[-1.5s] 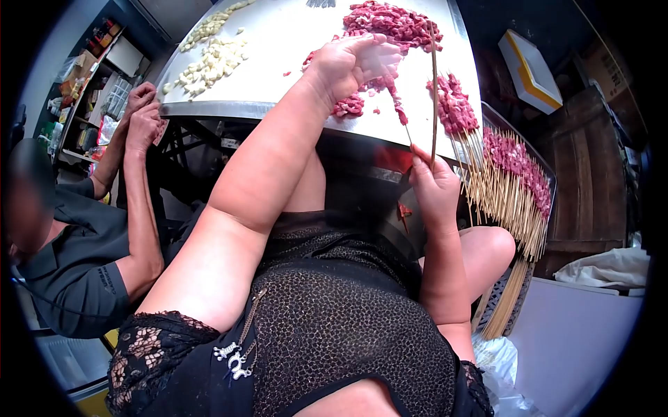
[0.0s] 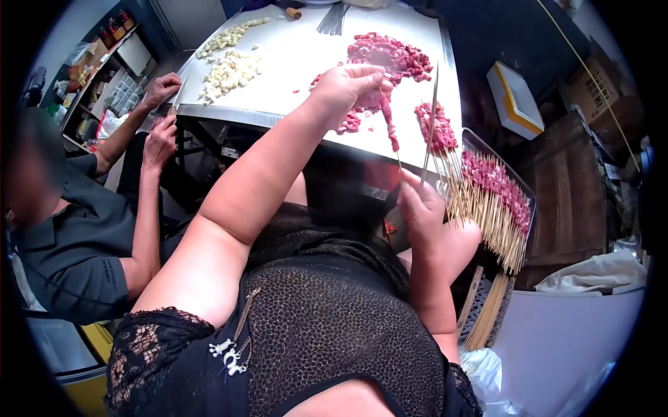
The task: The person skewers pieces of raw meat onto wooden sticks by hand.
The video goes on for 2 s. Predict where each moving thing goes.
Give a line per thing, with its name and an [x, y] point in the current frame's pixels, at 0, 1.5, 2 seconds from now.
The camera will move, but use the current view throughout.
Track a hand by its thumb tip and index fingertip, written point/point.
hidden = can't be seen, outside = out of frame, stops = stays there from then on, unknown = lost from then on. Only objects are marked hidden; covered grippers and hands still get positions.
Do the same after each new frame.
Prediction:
bare wooden skewers: [432, 122] [431, 128] [425, 141]
small piece of raw meat: [382, 92] [374, 78] [373, 93]
left hand: [379, 74]/[384, 74] [367, 74]/[380, 80] [370, 90]/[371, 81]

